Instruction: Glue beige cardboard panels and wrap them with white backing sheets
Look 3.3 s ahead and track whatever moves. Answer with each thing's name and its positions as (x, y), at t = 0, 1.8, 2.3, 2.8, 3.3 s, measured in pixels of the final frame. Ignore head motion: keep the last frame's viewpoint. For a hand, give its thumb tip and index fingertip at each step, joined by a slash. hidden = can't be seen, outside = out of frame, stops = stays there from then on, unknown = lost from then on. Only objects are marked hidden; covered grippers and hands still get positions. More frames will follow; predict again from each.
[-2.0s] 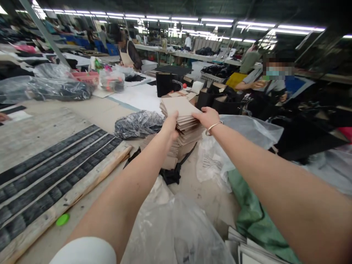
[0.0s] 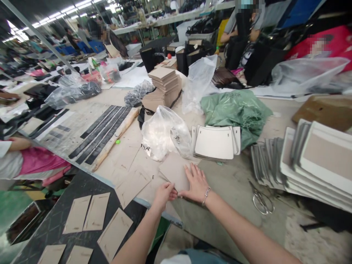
left hand: (176, 183)/(174, 190) (166, 167)/(163, 162) (167, 177)/(165, 169) (173, 193)/(171, 181) (173, 205)/(174, 195)
right hand: (181, 193)/(185, 166) (197, 200)/(204, 187) (183, 189)/(192, 163) (187, 181)/(190, 163) (229, 231)/(226, 217)

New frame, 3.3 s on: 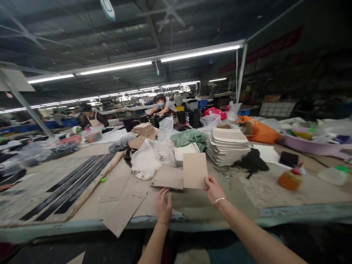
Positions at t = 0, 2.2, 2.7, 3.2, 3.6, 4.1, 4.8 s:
beige cardboard panel: (195, 171) (218, 195) (218, 195) (218, 195) (215, 195) (214, 194) (217, 194)
amber glue bottle with red nozzle: (290, 180) hidden hidden hidden (226, 189) (215, 188) (240, 187)
left hand: (171, 195)/(170, 190) (205, 209)/(208, 206) (209, 216)/(208, 213) (207, 214)/(208, 212) stops

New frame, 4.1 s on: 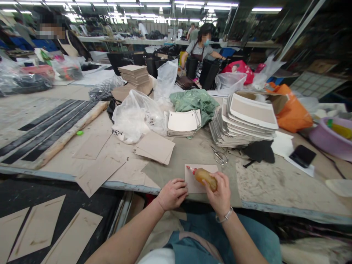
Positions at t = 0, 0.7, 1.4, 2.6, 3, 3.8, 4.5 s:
amber glue bottle with red nozzle: (205, 178) (235, 184) (206, 179) (226, 186) (217, 186) (243, 191) (252, 193)
right hand: (206, 181)/(210, 175) (236, 185)/(243, 182) (208, 180)/(213, 176) (229, 185)/(233, 180) (219, 185)/(222, 179) (247, 190)/(249, 184) (254, 191)/(257, 185)

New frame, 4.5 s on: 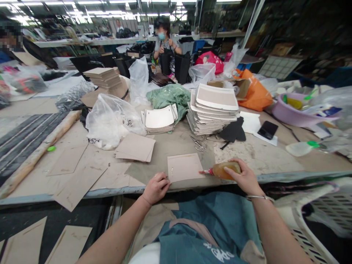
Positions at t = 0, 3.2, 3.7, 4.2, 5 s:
amber glue bottle with red nozzle: (225, 170) (223, 169) (220, 167) (209, 168) (190, 169)
left hand: (169, 184)/(169, 185) (129, 166)/(141, 138) (131, 163)/(141, 136) (178, 185)/(178, 156) (163, 191)/(167, 185)

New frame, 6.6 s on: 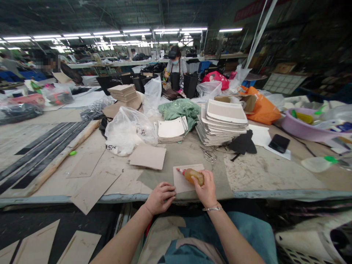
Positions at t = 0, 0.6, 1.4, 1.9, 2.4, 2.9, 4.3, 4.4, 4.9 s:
amber glue bottle with red nozzle: (194, 177) (219, 178) (201, 180) (216, 184) (236, 184) (229, 177) (229, 173) (225, 170) (224, 172)
right hand: (195, 177)/(198, 173) (220, 177)/(226, 174) (202, 179)/(206, 174) (218, 181)/(221, 176) (237, 181)/(239, 176) (232, 174)/(234, 169) (229, 170)/(230, 164) (226, 168)/(227, 162) (224, 169)/(227, 164)

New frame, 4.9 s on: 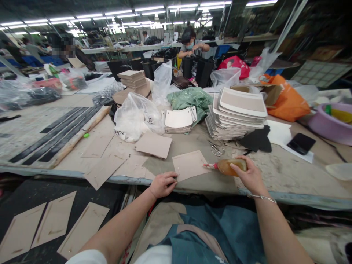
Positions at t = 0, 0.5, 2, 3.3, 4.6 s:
beige cardboard panel: (190, 165) (188, 165) (191, 166) (170, 177) hidden
amber glue bottle with red nozzle: (231, 167) (199, 165) (204, 172) hidden hidden
left hand: (175, 184)/(177, 185) (175, 184)/(177, 185) (175, 183)/(175, 184) (161, 207)/(150, 166) outside/(66, 239)
right hand: (231, 164)/(235, 160) (200, 163)/(203, 158) (205, 170)/(206, 164) unknown

